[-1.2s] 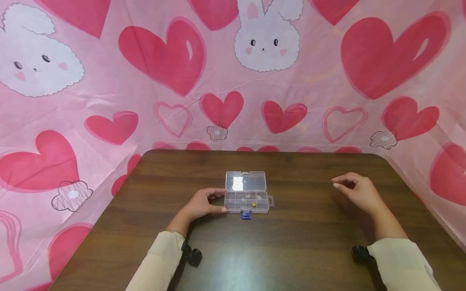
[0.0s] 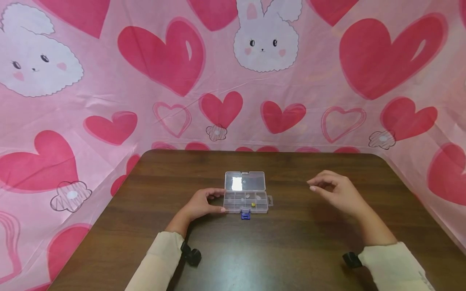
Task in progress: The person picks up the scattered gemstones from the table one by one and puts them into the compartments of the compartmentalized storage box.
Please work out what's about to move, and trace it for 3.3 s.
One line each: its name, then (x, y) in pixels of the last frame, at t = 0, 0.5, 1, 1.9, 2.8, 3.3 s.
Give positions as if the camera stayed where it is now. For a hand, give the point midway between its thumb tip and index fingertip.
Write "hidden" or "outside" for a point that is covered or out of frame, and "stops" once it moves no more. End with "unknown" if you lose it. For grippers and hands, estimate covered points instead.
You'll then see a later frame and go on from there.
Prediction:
small clear gemstone: (309, 185) (303, 188) (293, 193) (276, 196) (265, 199) (262, 204)
right hand: (312, 188) (305, 191) (294, 196) (277, 200) (265, 204) (262, 206)

